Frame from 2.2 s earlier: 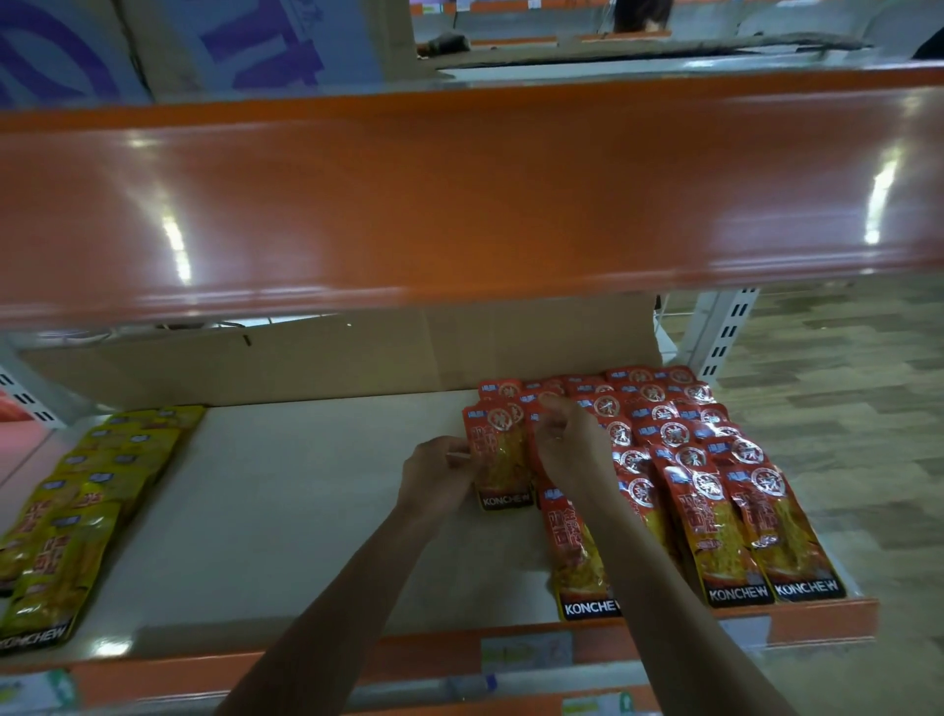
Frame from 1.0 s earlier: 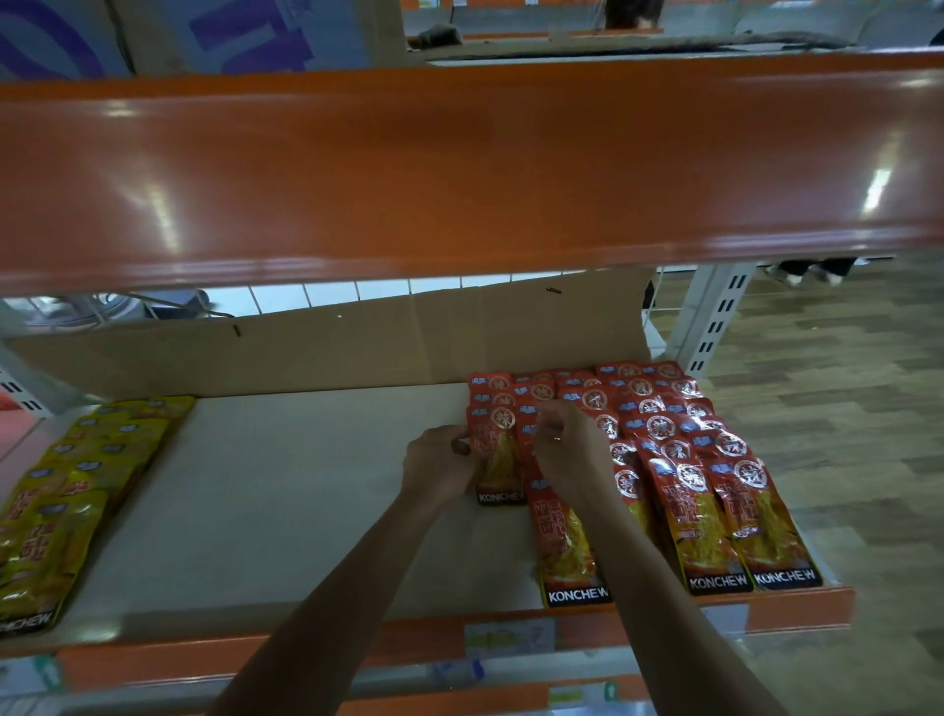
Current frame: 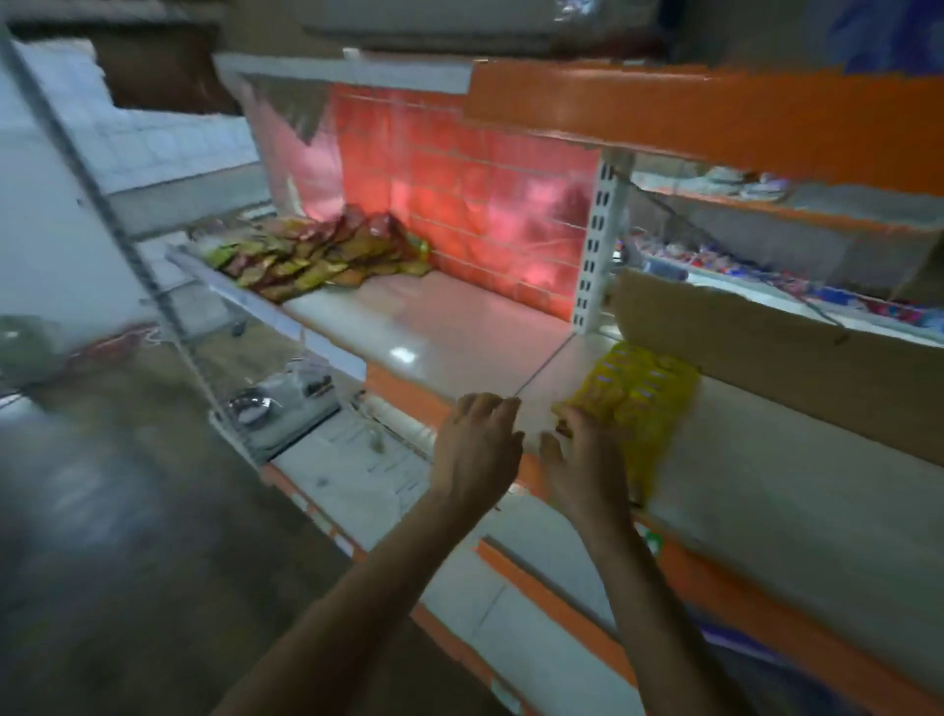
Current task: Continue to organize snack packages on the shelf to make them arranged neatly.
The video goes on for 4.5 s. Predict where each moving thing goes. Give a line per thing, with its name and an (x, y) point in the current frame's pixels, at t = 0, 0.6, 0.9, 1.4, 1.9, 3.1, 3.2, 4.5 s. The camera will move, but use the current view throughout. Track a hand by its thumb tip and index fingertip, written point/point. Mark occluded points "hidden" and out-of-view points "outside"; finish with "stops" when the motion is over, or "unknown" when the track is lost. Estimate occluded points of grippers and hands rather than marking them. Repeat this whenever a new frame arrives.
red snack packet: hidden hidden hidden hidden hidden (472, 363) (471, 376) (582, 406)
yellow snack packet: hidden hidden (317, 280) (317, 280) (345, 290) (517, 389) (534, 402) (565, 393)
left hand: (517, 443)/(511, 417) (308, 328)/(298, 301) (286, 299)/(275, 285) (279, 290)/(278, 278) (290, 257)/(304, 255) (457, 357)/(465, 347) (459, 359)/(474, 353) (554, 387)/(559, 387)
right hand: (543, 439)/(547, 414) (330, 324)/(336, 307) (312, 298)/(322, 288) (299, 275)/(316, 271) (340, 284)/(353, 275) (508, 393)/(523, 376) (525, 416)/(543, 391) (608, 401)/(603, 399)

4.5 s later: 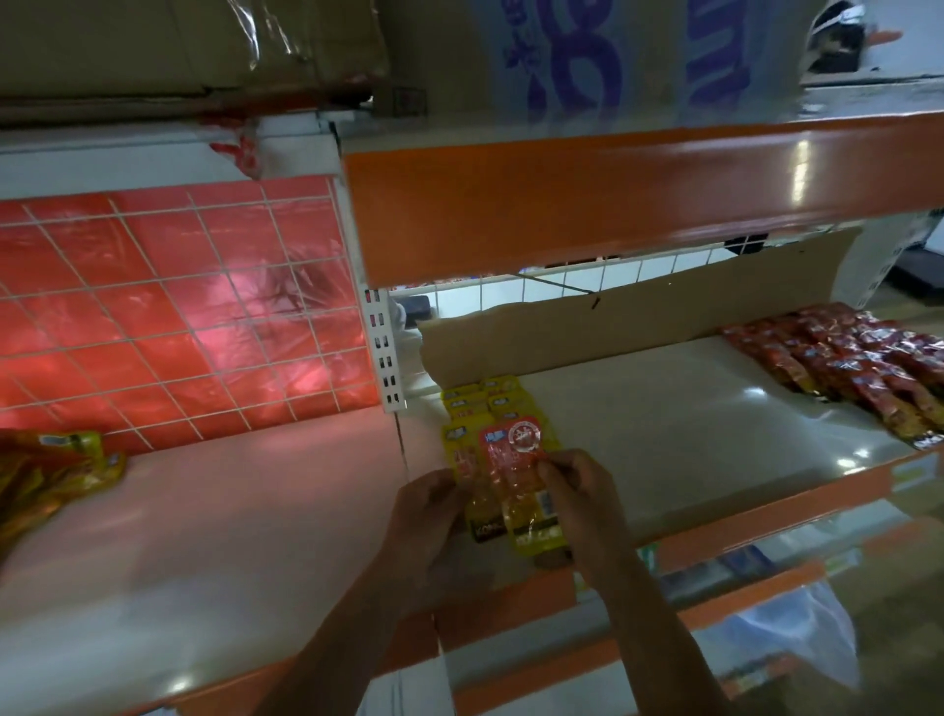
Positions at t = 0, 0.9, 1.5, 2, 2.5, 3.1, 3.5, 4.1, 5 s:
red snack packet: (524, 484) (626, 467) (643, 461) (665, 414) (748, 391) (839, 394) (839, 391) (828, 372) hidden
yellow snack packet: (472, 480) (508, 507) (524, 509) (509, 512) stops
left hand: (472, 486)/(480, 483) (522, 507)/(496, 510) (530, 462)/(512, 431) (661, 401)/(644, 391) (734, 391)/(745, 384) (832, 392)/(797, 380) (826, 387)/(782, 367) (798, 382)/(767, 365) (329, 691)/(280, 641)
right hand: (542, 462)/(538, 464) (636, 452)/(635, 452) (650, 442)/(650, 441) (666, 403)/(664, 401) (772, 376)/(770, 368) (874, 370)/(854, 361) (867, 369)/(852, 358) (828, 378)/(815, 373) (366, 639)/(339, 610)

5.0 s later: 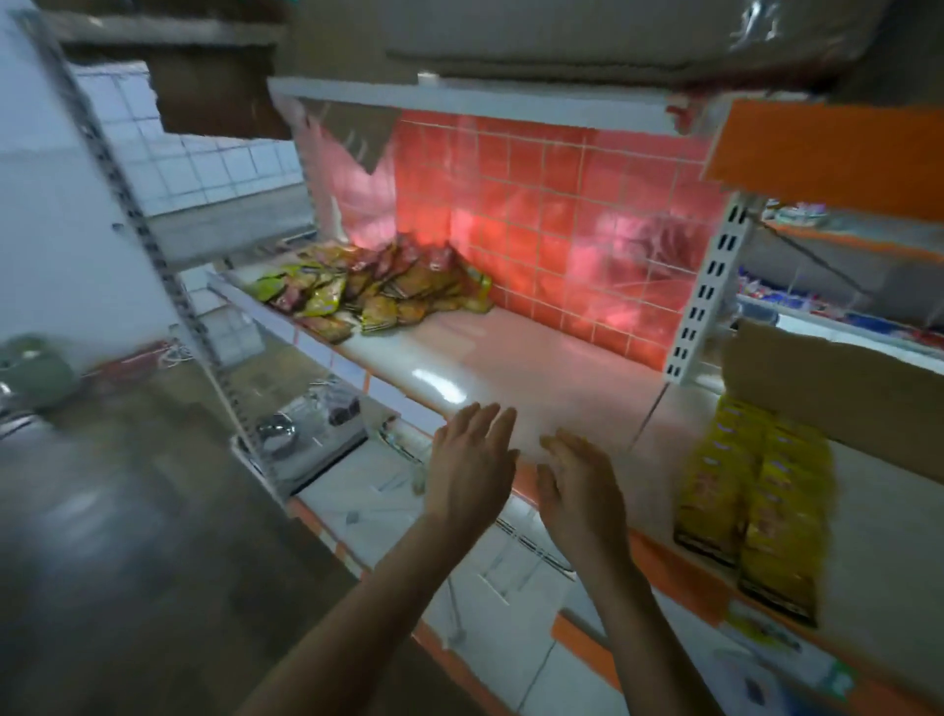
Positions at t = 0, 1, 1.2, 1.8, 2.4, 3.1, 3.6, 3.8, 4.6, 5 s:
yellow snack packet: hidden hidden hidden hidden (456, 312) (612, 389) (672, 406) (684, 408) (692, 380) (692, 380)
yellow snack packet: hidden hidden hidden (444, 293) (487, 329) (668, 431) (732, 478) (738, 471) (711, 407) (679, 420)
red snack packet: hidden (433, 267) (433, 267) (439, 281) (458, 290) stops
left hand: (508, 472)/(506, 424) (400, 296)/(396, 290) (406, 303)/(406, 289) (417, 279)/(422, 272) (456, 318)/(455, 314) (612, 395)/(612, 395) (667, 409)/(670, 404) (684, 407)/(675, 401) (703, 413)/(707, 405) (671, 416)/(666, 404)
right hand: (544, 464)/(541, 440) (418, 299)/(423, 296) (423, 287)/(431, 285) (443, 291)/(466, 278) (487, 322)/(487, 321) (679, 424)/(670, 424) (753, 472)/(759, 460) (756, 470)/(763, 451) (711, 409)/(731, 389) (730, 426)/(748, 404)

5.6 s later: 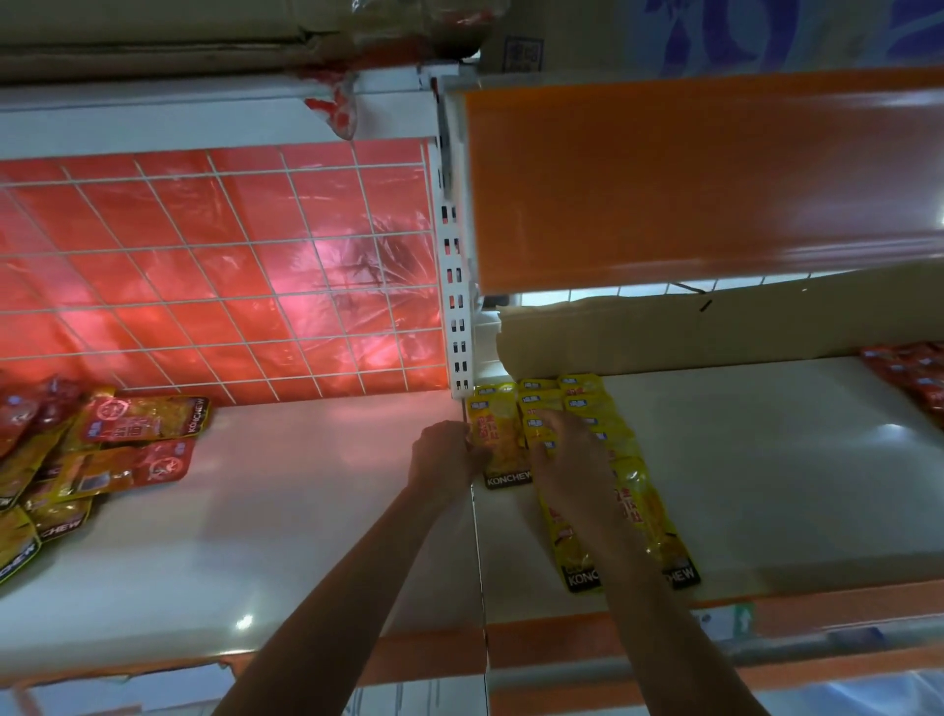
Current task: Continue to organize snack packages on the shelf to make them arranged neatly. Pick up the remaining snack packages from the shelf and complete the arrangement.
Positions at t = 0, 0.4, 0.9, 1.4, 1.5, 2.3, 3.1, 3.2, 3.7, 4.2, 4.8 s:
red snack packet: (145, 418) (145, 418) (145, 418) (134, 415) (143, 420) (184, 430) (486, 453) (559, 475) (941, 523) (937, 426) outside
red snack packet: (125, 468) (125, 468) (125, 468) (148, 464) (141, 466) (161, 475) (466, 523) (539, 546) (847, 581) outside outside
left hand: (486, 444)/(479, 448) (484, 443)/(472, 407) (314, 437)/(303, 406) (107, 510)/(121, 478) (108, 508)/(115, 481) (121, 455)/(139, 463) (451, 520)/(422, 484) (529, 540)/(507, 482) (833, 562)/(814, 557) outside/(942, 412) outside
right hand: (538, 439)/(536, 410) (494, 445)/(495, 414) (328, 440)/(333, 404) (122, 443)/(128, 414) (140, 443)/(142, 419) (154, 444)/(173, 453) (461, 485)/(468, 486) (543, 494)/(546, 506) (937, 563)/(915, 541) outside outside

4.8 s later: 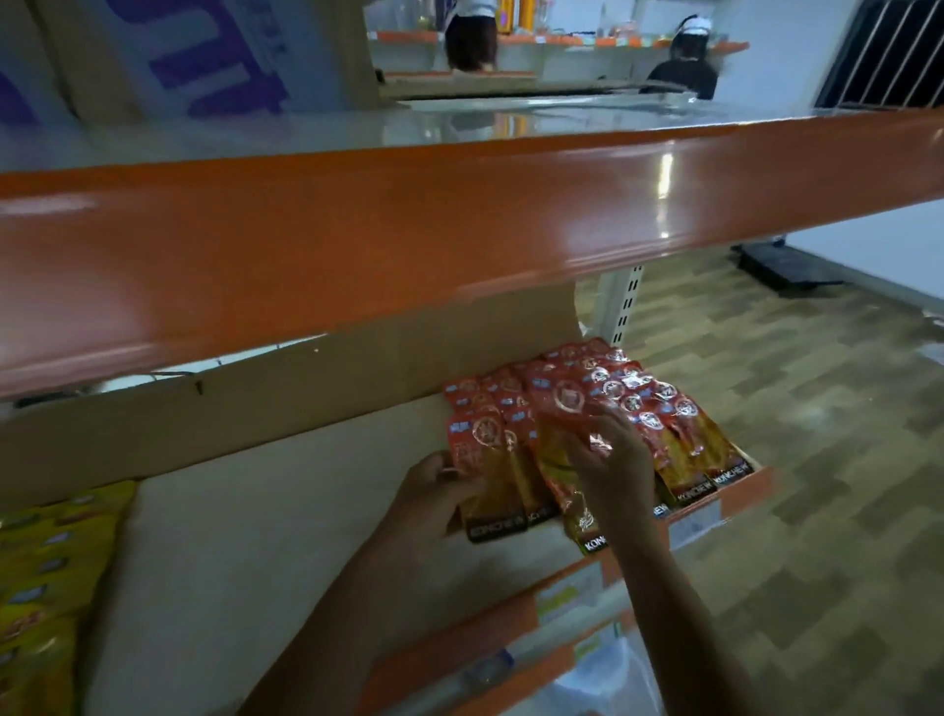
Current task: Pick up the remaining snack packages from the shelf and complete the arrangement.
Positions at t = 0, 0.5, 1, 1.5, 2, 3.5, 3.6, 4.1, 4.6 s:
red snack packet: (485, 475) (520, 501) (528, 512) stops
red snack packet: (565, 425) (584, 408) (553, 453) (458, 437) (433, 422) hidden hidden hidden hidden
left hand: (486, 477)/(484, 460) (521, 492)/(497, 480) (511, 488)/(480, 474) (452, 445)/(454, 450) (421, 420)/(413, 425) outside outside outside outside
right hand: (550, 431)/(555, 419) (567, 411)/(572, 412) (560, 443)/(559, 426) (508, 436)/(504, 426) (489, 442)/(476, 418) outside outside outside outside

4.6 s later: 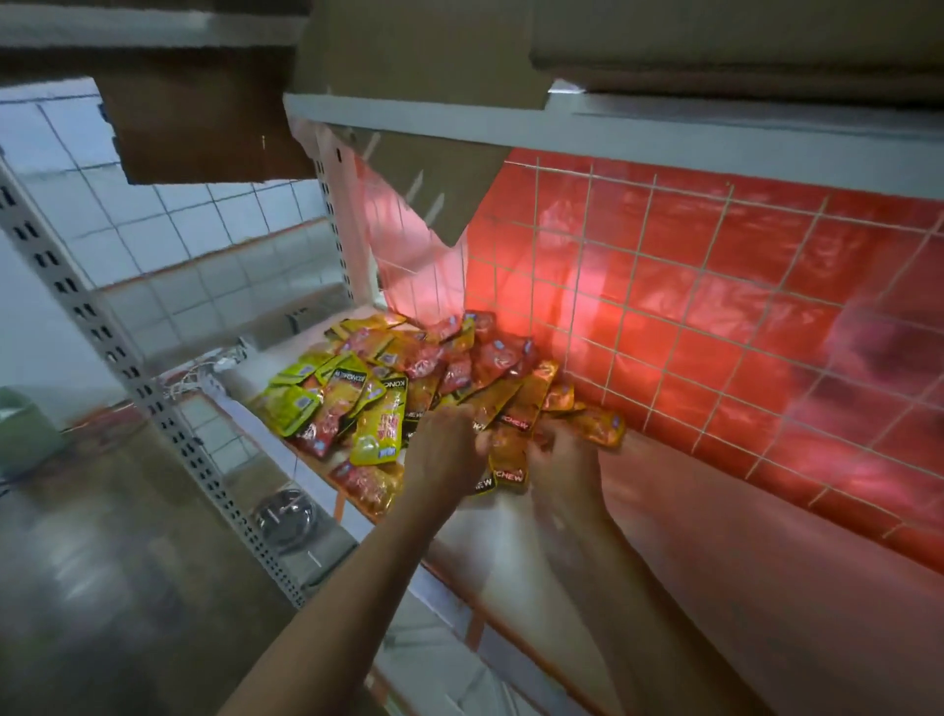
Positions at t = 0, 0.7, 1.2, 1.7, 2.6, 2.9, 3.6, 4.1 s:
yellow snack packet: (491, 402) (512, 384) (590, 424) (876, 600) hidden hidden hidden hidden
yellow snack packet: (531, 394) (547, 384) (636, 430) outside hidden hidden hidden hidden
left hand: (487, 430)/(476, 421) (502, 416)/(504, 412) (589, 437)/(577, 402) (888, 625)/(867, 591) unknown
right hand: (526, 444)/(522, 436) (532, 396)/(537, 381) (605, 436)/(625, 414) outside unknown

